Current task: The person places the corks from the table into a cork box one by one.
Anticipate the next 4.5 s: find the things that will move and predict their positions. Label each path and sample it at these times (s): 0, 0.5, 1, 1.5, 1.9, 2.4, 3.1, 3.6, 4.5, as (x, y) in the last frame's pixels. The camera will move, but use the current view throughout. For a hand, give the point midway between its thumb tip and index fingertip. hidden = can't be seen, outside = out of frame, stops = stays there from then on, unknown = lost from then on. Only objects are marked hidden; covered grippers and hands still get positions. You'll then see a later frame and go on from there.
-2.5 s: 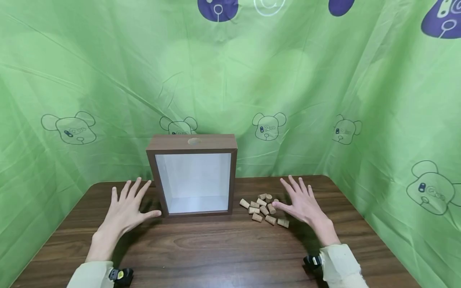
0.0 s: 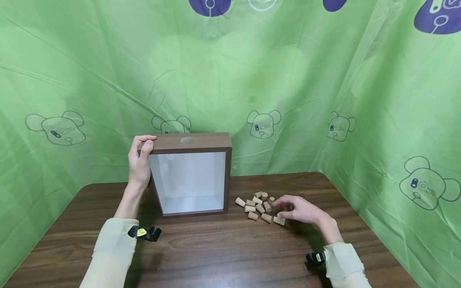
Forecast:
tan wine cork: (279, 221) (279, 221) (278, 218) (272, 204) (266, 190) (257, 175) (246, 156) (229, 138) (185, 133)
right hand: (275, 212) (276, 220) (276, 219) (270, 204) (264, 190) (256, 177) (245, 158) (229, 140) (186, 129)

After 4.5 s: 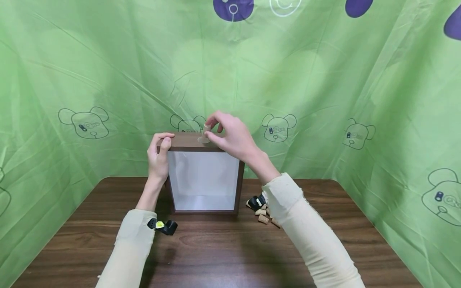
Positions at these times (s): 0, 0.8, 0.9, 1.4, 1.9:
tan wine cork: (205, 133) (225, 195) stops
right hand: (205, 129) (211, 134) (215, 136) (234, 142) (250, 147)

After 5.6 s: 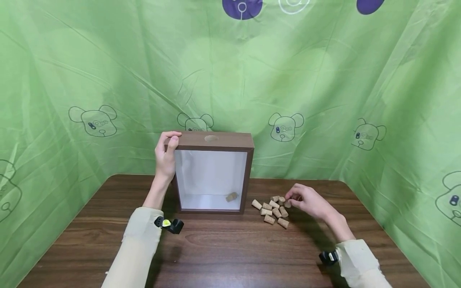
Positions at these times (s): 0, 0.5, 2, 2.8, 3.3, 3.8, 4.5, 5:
tan wine cork: (288, 203) (282, 191) (271, 152) (244, 137) (222, 136) (212, 136) (212, 136) (222, 196)
right hand: (288, 201) (282, 189) (272, 150) (247, 139) (224, 137) (213, 135) (212, 132) (224, 136)

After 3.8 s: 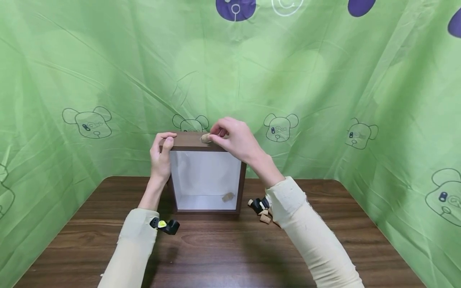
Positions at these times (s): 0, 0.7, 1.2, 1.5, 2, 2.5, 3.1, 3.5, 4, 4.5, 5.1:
tan wine cork: (207, 138) (207, 138) (218, 199) stops
right hand: (208, 137) (207, 134) (219, 137) (230, 141) (250, 147) (264, 161) (273, 179) (275, 188) (277, 194) (277, 199) (275, 201)

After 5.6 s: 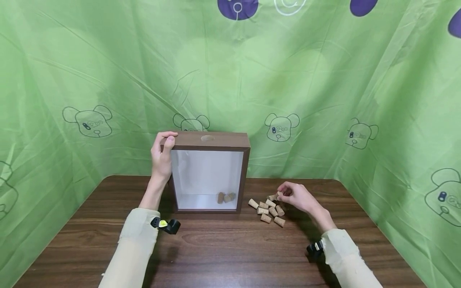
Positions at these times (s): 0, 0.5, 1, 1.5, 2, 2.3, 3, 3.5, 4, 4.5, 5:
tan wine cork: (278, 195) (278, 187) (276, 178) (272, 161) (269, 147) (262, 142) (228, 135) (215, 135) (196, 202) stops
right hand: (278, 196) (279, 191) (277, 182) (274, 164) (272, 152) (262, 144) (226, 134) (213, 133) (209, 135) (219, 138) (232, 138)

